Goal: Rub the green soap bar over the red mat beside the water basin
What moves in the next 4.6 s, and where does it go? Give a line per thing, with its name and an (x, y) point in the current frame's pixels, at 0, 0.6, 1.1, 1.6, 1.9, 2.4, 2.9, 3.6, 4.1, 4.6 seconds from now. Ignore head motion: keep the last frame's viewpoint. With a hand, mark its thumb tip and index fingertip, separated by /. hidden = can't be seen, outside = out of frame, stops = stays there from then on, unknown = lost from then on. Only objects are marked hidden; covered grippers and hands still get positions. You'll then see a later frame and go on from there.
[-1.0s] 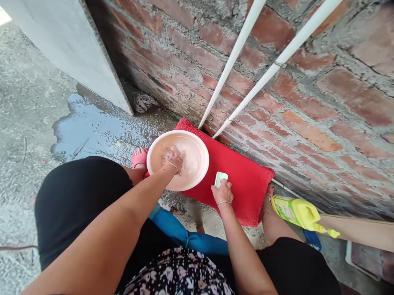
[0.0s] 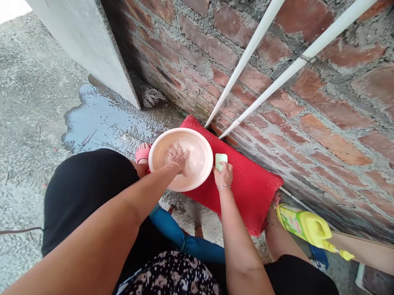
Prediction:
pale green soap bar: (221, 163) (237, 169) (250, 178) (219, 155) (255, 179) (222, 152) (247, 168) (264, 177) (226, 148) (240, 162)
right hand: (214, 166)/(219, 162) (229, 172)/(236, 170) (241, 180)/(249, 178) (214, 160)/(217, 155) (245, 179)/(253, 178) (216, 157)/(220, 152) (238, 170)/(246, 169) (253, 175)/(261, 176) (221, 154)/(226, 149) unknown

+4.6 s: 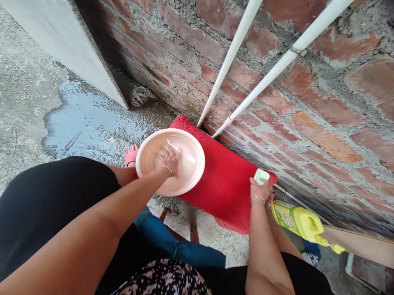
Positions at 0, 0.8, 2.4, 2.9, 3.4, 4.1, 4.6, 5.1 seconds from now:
pale green soap bar: (233, 162) (256, 184) (230, 169) (262, 192) (245, 190) (221, 187) (258, 204) (242, 201)

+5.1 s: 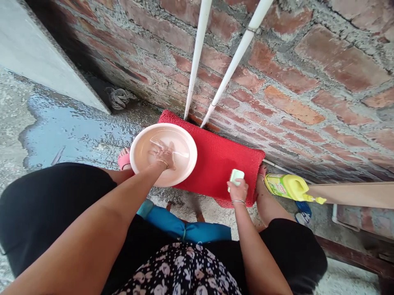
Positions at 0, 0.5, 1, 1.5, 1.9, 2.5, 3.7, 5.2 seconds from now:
pale green soap bar: (236, 179) (213, 180) (200, 170) (245, 189) (245, 190) (243, 195) (209, 193) (202, 180)
right hand: (229, 183)/(235, 181) (207, 185)/(213, 183) (193, 175)/(200, 172) (235, 189)/(241, 191) (234, 190)/(240, 191) (234, 196)/(242, 196) (207, 202)/(210, 194) (198, 189)/(203, 183)

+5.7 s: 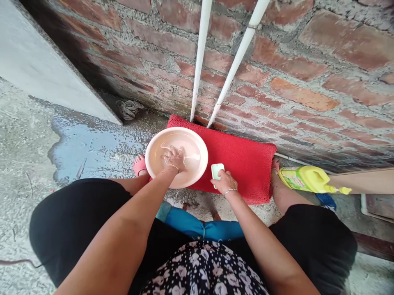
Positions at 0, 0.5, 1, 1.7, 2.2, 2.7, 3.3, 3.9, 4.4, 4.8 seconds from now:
pale green soap bar: (218, 173) (223, 170) (240, 174) (223, 165) (232, 166) (253, 175) (219, 159) (242, 164) (250, 164) (251, 164)
left hand: (188, 171)/(181, 147) (184, 172)/(183, 155) (184, 174)/(182, 156) (186, 168)/(182, 153) (186, 168)/(182, 151) stops
right hand: (213, 180)/(218, 176) (217, 175)/(223, 170) (234, 177)/(240, 174) (218, 173)/(223, 166) (226, 173)/(232, 166) (245, 178)/(252, 174) (216, 167)/(220, 160) (236, 169)/(243, 165) (243, 169)/(250, 165) (243, 168)/(251, 164)

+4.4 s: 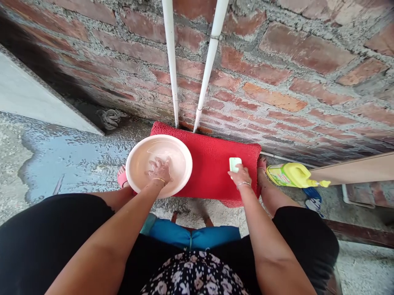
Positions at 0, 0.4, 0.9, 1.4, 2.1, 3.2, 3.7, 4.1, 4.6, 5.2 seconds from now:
pale green soap bar: (236, 166) (236, 166) (241, 166) (221, 160) (252, 171) (247, 165) (203, 150) (256, 166) (204, 145) (259, 164)
right hand: (230, 172)/(236, 167) (229, 171)/(237, 166) (234, 170)/(241, 166) (215, 166)/(221, 161) (243, 172)/(250, 171) (238, 168)/(246, 166) (201, 158)/(205, 151) (248, 169)/(254, 167) (201, 154)/(205, 147) (251, 166)/(258, 164)

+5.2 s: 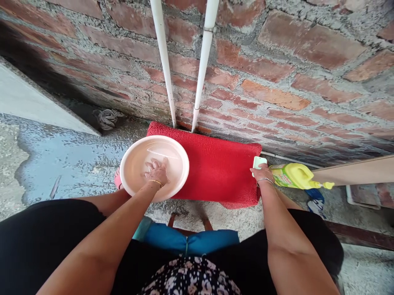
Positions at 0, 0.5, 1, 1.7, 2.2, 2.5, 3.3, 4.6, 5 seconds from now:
pale green soap bar: (259, 165) (195, 165) (247, 177) (211, 177) (239, 184) (200, 175) hidden (236, 184) (195, 166)
right hand: (251, 167)/(258, 165) (191, 173)/(196, 167) (239, 180)/(245, 178) (206, 186)/(211, 180) (231, 188)/(238, 187) (194, 184)/(200, 178) unknown

